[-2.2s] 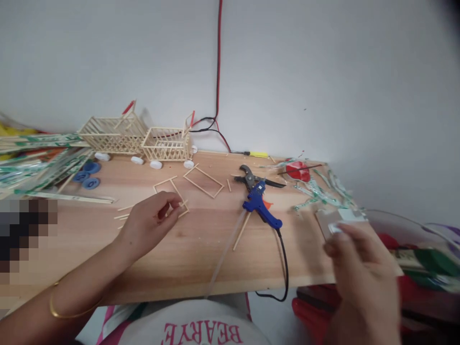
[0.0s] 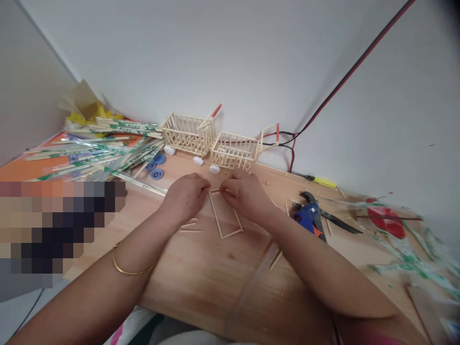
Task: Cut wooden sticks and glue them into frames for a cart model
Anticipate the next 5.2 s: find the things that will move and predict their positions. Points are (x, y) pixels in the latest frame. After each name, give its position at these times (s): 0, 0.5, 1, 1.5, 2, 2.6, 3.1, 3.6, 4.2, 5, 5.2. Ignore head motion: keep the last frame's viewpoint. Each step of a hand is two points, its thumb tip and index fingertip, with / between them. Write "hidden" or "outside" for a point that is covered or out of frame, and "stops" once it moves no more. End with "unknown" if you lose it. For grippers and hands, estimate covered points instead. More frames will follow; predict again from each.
short wooden stick: (215, 193) (215, 193) (215, 195) (213, 196) (217, 194) (223, 193) (222, 193) (220, 181) (223, 199) (229, 228) (229, 229)
left hand: (206, 189)/(210, 192) (207, 191)/(209, 196) (210, 190)/(208, 197) (208, 191)/(207, 199) (209, 188)/(210, 191) (216, 193)/(215, 199) (216, 194)/(214, 197) (218, 185)/(216, 188) (228, 196)/(222, 197) (218, 221)/(224, 226) (220, 225)/(223, 231)
right hand: (225, 192)/(222, 195) (225, 191)/(222, 193) (223, 192)/(220, 195) (223, 193)/(218, 197) (231, 192)/(230, 192) (229, 195)/(232, 200) (229, 196)/(231, 200) (230, 196)/(232, 201) (231, 195)/(225, 196) (237, 226)/(235, 228) (238, 227)/(236, 230)

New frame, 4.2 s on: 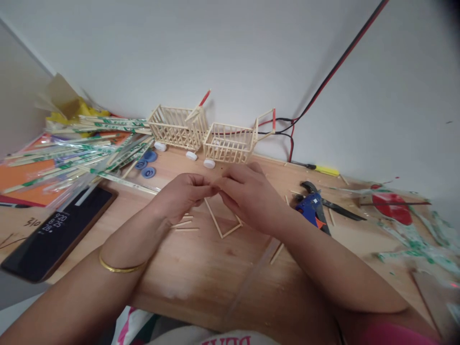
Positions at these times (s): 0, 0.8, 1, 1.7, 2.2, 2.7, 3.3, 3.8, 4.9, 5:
short wooden stick: (218, 195) (225, 225) (226, 226) (226, 227) (228, 225) (226, 224) (227, 224) (230, 223) (222, 228) (222, 229)
left hand: (222, 192)/(216, 194) (214, 219)/(220, 223) (216, 222)/(220, 228) (218, 224)/(220, 230) (218, 222)/(218, 228) (216, 223)/(217, 229) (216, 224)/(217, 228) (222, 221)/(219, 228) (207, 217)/(208, 223) (206, 217)/(206, 223)
right hand: (225, 191)/(219, 192) (234, 222)/(232, 225) (235, 223)/(233, 226) (235, 224)/(232, 228) (238, 223)/(231, 221) (236, 221)/(233, 224) (241, 219)/(234, 219) (250, 215)/(245, 218) (240, 226)/(239, 229) (241, 225)/(239, 230)

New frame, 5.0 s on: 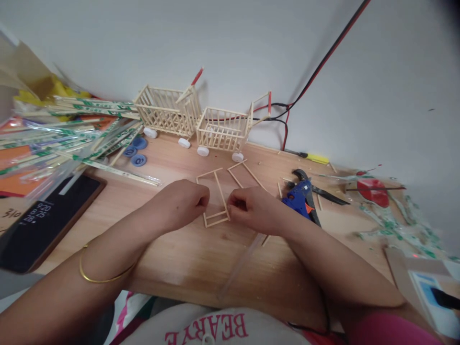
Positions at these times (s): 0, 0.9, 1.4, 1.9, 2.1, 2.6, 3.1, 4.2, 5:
rectangular wooden stick frame: (213, 196) (218, 190) (223, 177) (212, 165) (211, 164) (215, 164) (197, 147) (209, 161) (218, 171)
short wooden stick: (216, 215) (227, 206) (238, 197) (234, 185) (234, 185) (235, 182) (222, 164) (233, 177) (242, 180)
left hand: (200, 204)/(200, 210) (208, 184)/(197, 187) (235, 213)/(231, 212) (233, 197)/(229, 198) (233, 196)/(228, 197) (234, 199)/(239, 185) (219, 178)/(219, 178) (230, 189)/(229, 192) (207, 165)/(204, 157)
right hand: (234, 210)/(232, 215) (236, 196)/(238, 189) (254, 190)/(254, 184) (245, 188)/(239, 185) (240, 190)/(235, 189) (242, 182)/(241, 184) (258, 169)/(258, 172) (237, 191)/(232, 190) (236, 192)/(237, 194)

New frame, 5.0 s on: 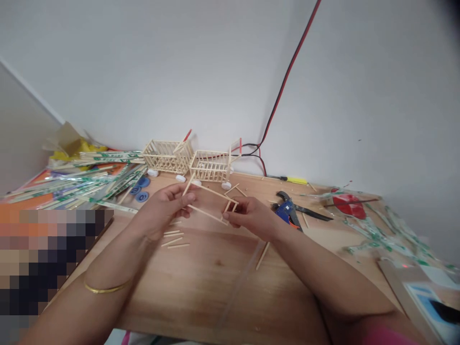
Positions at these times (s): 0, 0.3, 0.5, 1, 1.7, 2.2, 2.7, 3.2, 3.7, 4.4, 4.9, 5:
blue hot glue gun: (285, 212) (285, 212) (285, 212) (285, 212) (285, 212) (285, 212) (285, 212) (285, 212) (288, 222) (316, 205) (282, 239) (282, 239)
rectangular wooden stick frame: (209, 201) (206, 213) (209, 217) (215, 232) stops
short wooden stick: (226, 208) (220, 222) (220, 229) (219, 237) stops
short wooden stick: hidden hidden hidden hidden (191, 203) (224, 219) (221, 223) (222, 217) (224, 210) (224, 212) (231, 217) (232, 218)
long wooden stick: (263, 255) (263, 255) (263, 255) (263, 255) (263, 255) (263, 255) (263, 255) (263, 255) (263, 255) (370, 246) (348, 294) (344, 292)
left hand: (198, 198)/(197, 192) (198, 207)/(199, 205) (200, 208)/(200, 204) (188, 204)/(190, 202) (194, 210)/(191, 207) (225, 224)/(220, 230) (220, 226)/(217, 228) (218, 228)/(217, 230) (229, 214)/(223, 214) (229, 213)/(226, 211) (234, 217)/(236, 220) (234, 218)/(236, 221)
right hand: (222, 218)/(225, 220) (224, 218)/(224, 213) (229, 224)/(226, 221) (233, 226)/(232, 228) (307, 207)/(304, 215) (284, 225)/(283, 228) (283, 227)/(281, 227) (282, 228)/(281, 227) (293, 239)/(299, 227) (315, 219)/(299, 211) (272, 253)/(273, 251) (271, 253)/(273, 251)

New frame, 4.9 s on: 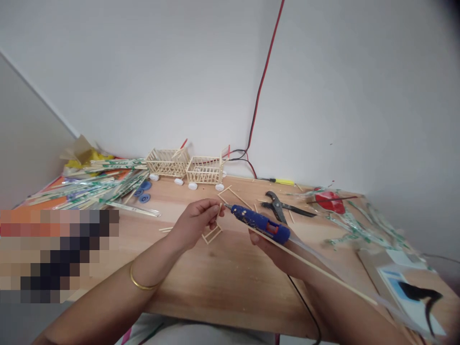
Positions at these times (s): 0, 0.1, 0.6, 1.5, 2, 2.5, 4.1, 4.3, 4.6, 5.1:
short wooden stick: (220, 208) (220, 209) (221, 209) (221, 208) (216, 205) (211, 203) (212, 204) (212, 203) (212, 203) (208, 199)
long wooden stick: (310, 264) (309, 263) (304, 260) (302, 259) (299, 259) (293, 264) hidden (292, 268) stops
left hand: (222, 207)/(224, 211) (221, 208)/(224, 211) (222, 209)/(225, 212) (221, 209)/(224, 212) (218, 207)/(219, 205) (213, 200)/(213, 203) (213, 201)/(212, 206) (213, 201)/(211, 206) (213, 201)/(211, 206) (208, 198)/(207, 202)

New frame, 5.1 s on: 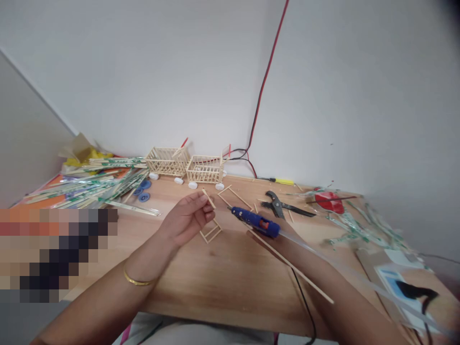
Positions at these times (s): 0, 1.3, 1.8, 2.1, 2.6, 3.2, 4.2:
blue hot glue gun: (256, 221) (281, 210) stops
short wooden stick: (209, 198) (217, 208) (200, 201) (205, 228) stops
long wooden stick: (291, 266) (258, 222) stops
left hand: (209, 198)/(208, 201) (221, 219)/(217, 213) (205, 208)/(199, 213) (198, 226)/(196, 226) (198, 228)/(201, 231) stops
right hand: (255, 230)/(258, 225) (230, 215)/(222, 214) (224, 213)/(224, 217) (211, 224)/(214, 227) (211, 224)/(215, 228) (209, 225)/(212, 228) (213, 223)/(211, 225)

